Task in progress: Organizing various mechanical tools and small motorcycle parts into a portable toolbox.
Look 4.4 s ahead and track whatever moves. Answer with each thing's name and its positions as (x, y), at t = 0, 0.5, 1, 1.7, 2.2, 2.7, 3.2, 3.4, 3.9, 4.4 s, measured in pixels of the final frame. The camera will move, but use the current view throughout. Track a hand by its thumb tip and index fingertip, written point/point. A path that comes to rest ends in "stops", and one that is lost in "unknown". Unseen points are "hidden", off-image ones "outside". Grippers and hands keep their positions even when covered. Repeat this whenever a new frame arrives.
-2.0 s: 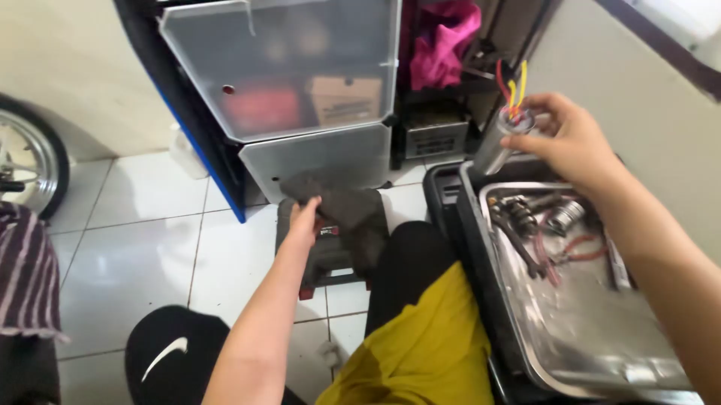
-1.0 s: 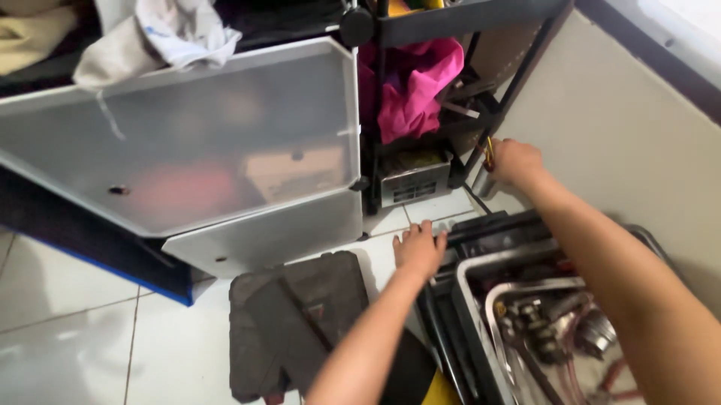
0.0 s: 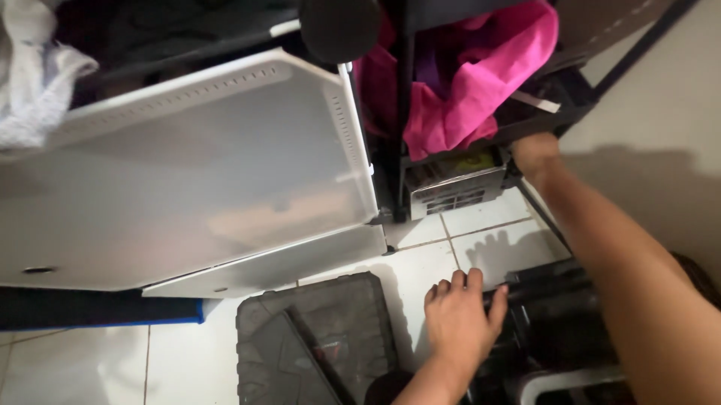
grey plastic tub: (575, 390) (575, 390) (575, 390) outside outside outside outside stops
left hand: (503, 289)/(476, 284) (500, 285)/(474, 282) (508, 265)/(479, 253) (557, 383)/(520, 374) (546, 354)/(531, 356) (527, 367)/(514, 371) (567, 391)/(555, 373) (575, 359)/(552, 339) (564, 357)/(547, 343) (547, 356)/(538, 340)
right hand: (516, 138)/(516, 134) (508, 134)/(508, 129) (548, 182)/(545, 180) outside outside outside outside outside outside outside

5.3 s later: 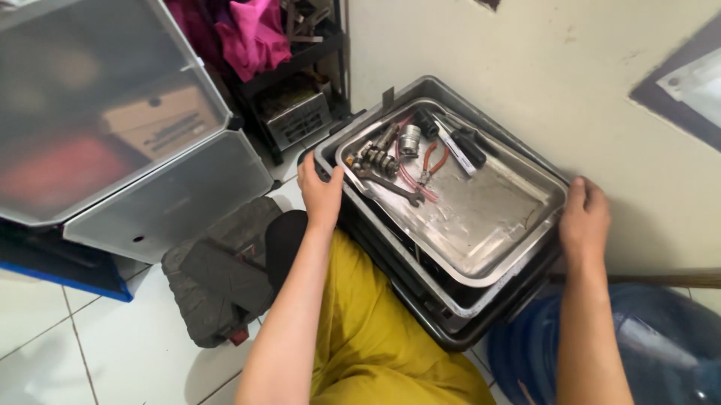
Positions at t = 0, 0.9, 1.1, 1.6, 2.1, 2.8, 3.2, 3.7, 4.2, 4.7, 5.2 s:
flat black rectangular case: (229, 276) (229, 276) (229, 276) (229, 276) (229, 276) (229, 276) (229, 276) (207, 287) (216, 275) (173, 281) (383, 133)
steel tray holding tools: (453, 191) (457, 202) (464, 201) (474, 215) (422, 188) (410, 157) (381, 160) stops
grey plastic tub: (447, 194) (452, 202) (460, 204) (470, 216) (420, 191) (408, 159) (391, 157) stops
large black lidded storage box: (430, 227) (435, 233) (443, 234) (448, 239) (414, 220) (405, 200) (393, 197) stops
left hand: (338, 169)/(313, 153) (326, 189)/(300, 194) (338, 197)/(336, 205) (339, 211)/(324, 219) (303, 188)/(296, 195) (300, 190)/(305, 197) (155, 250)/(172, 240) (144, 338)/(157, 327) (136, 329)/(148, 320) (156, 323)/(163, 317) (326, 174)/(287, 153)
right hand: (579, 181)/(582, 179) (517, 287)/(553, 277) (519, 287)/(553, 282) (526, 288)/(555, 286) (485, 271)/(514, 260) (470, 237)/(504, 228) (461, 240)/(514, 227) (221, 311)/(217, 268) (237, 318)/(232, 265) (205, 323)/(204, 259) (406, 189)/(412, 115)

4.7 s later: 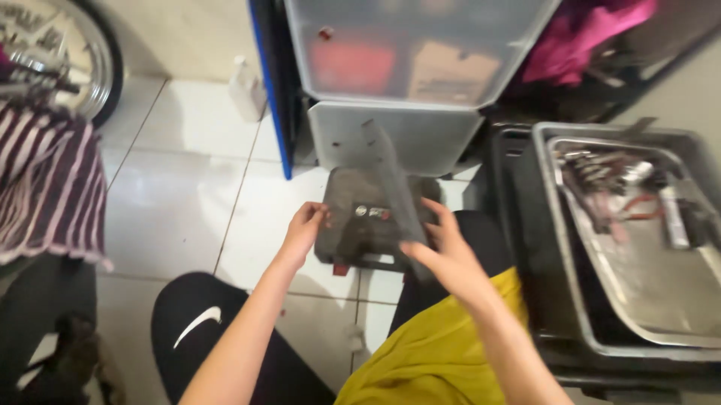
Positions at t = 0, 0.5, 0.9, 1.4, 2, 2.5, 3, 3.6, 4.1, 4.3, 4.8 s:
flat black rectangular case: (394, 197) (680, 215) (649, 237) (632, 246) (635, 270) (631, 276) (626, 276) (626, 273) stops
left hand: (324, 212)/(327, 211) (610, 213)/(589, 170) (645, 240)/(611, 183) (588, 210)/(570, 191) (616, 268)/(581, 233) (613, 304)/(568, 244) (625, 308)/(576, 243) stops
right hand: (406, 248)/(424, 199) (692, 287)/outside (712, 312)/outside outside outside/(701, 243) outside/(699, 248) outside/(691, 245) outside/(691, 244) outside/(700, 247) stops

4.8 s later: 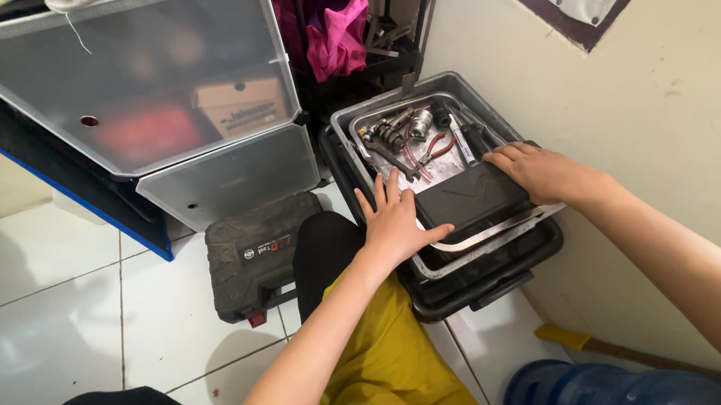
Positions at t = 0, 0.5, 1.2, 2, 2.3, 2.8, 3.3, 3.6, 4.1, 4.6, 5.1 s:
flat black rectangular case: (477, 196) (476, 196) (476, 197) (493, 200) stops
dark grey toolbox with red latches: (264, 254) (264, 254) (264, 254) (264, 254) (264, 254) (264, 254) (264, 254) (262, 251) (286, 245) (242, 314) (239, 316)
left hand: (449, 233)/(404, 197) (449, 232)/(404, 199) (447, 234)/(402, 198) (325, 202)/(305, 180) (348, 221)/(331, 202) (385, 213)/(365, 188) (228, 285)/(219, 278) (189, 286)/(185, 283) (180, 302)/(176, 300) (181, 327)/(169, 327) (171, 346)/(180, 371)
right hand: (533, 184)/(488, 157) (536, 184)/(486, 156) (534, 187)/(483, 157) (456, 166)/(452, 147) (404, 191)/(409, 176) (415, 236)/(408, 192) (277, 218)/(263, 191) (253, 298)/(259, 280) (285, 301)/(289, 290) (267, 368)/(269, 366) (280, 248)/(295, 252)

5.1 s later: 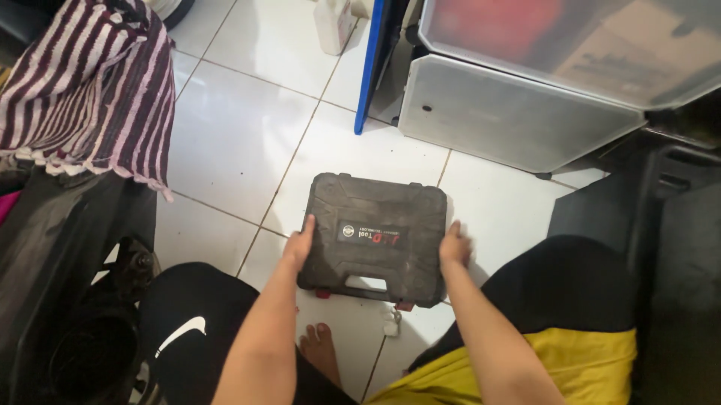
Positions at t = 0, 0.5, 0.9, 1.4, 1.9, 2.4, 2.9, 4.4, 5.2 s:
dark grey toolbox with red latches: (373, 239) (371, 238) (379, 243) outside outside outside outside outside outside
left hand: (311, 217)/(299, 236) (310, 215)/(307, 230) (264, 218)/(274, 221) outside/(673, 269) outside outside outside/(708, 315) outside outside
right hand: (456, 216)/(458, 226) (440, 218)/(435, 236) (521, 232)/(495, 236) outside outside outside outside unknown

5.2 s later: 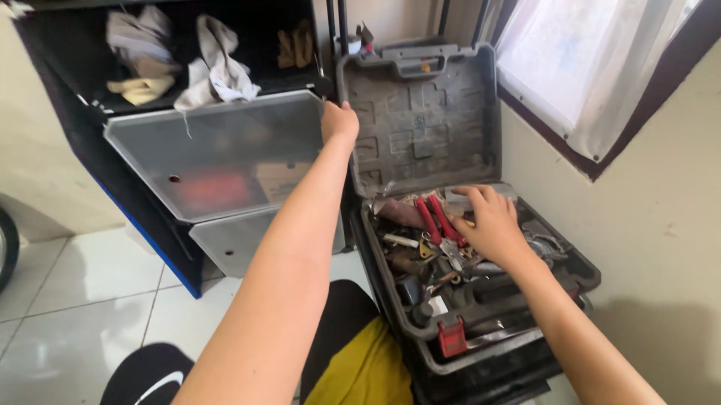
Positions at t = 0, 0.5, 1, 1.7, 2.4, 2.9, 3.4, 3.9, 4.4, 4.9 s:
dark grey toolbox with red latches: (473, 247) (473, 265) (463, 274) stops
red-handled pliers: (438, 225) (436, 227) (438, 212) (393, 194) stops
reddish-brown sandpaper roll: (401, 214) (401, 214) (401, 214) (401, 214) (389, 170) (398, 183) stops
silver ring wrench: hidden hidden hidden (447, 268) (447, 268) (439, 264) (465, 220) (402, 259) (395, 258) (395, 258)
clear plastic case with black band: (479, 195) (479, 195) (479, 195) (479, 195) (479, 195) (479, 195) (479, 195) (479, 195) (473, 212) (437, 190)
left hand: (346, 103)/(337, 109) (352, 138)/(335, 126) (372, 238)/(370, 215) (377, 258)/(374, 232) (380, 266)/(378, 243) (397, 271)/(397, 256) (394, 271)/(397, 262) (379, 256)/(374, 234) (385, 262)/(382, 250) (384, 244)/(381, 234)
right hand: (454, 222)/(458, 192) (439, 245)/(456, 223) (442, 233)/(441, 217) (416, 215)/(410, 190) (409, 187)/(415, 156) (449, 275)/(454, 263) (469, 214)/(471, 209) (393, 255)/(396, 246) (491, 239)/(484, 207) (458, 223)/(452, 179)

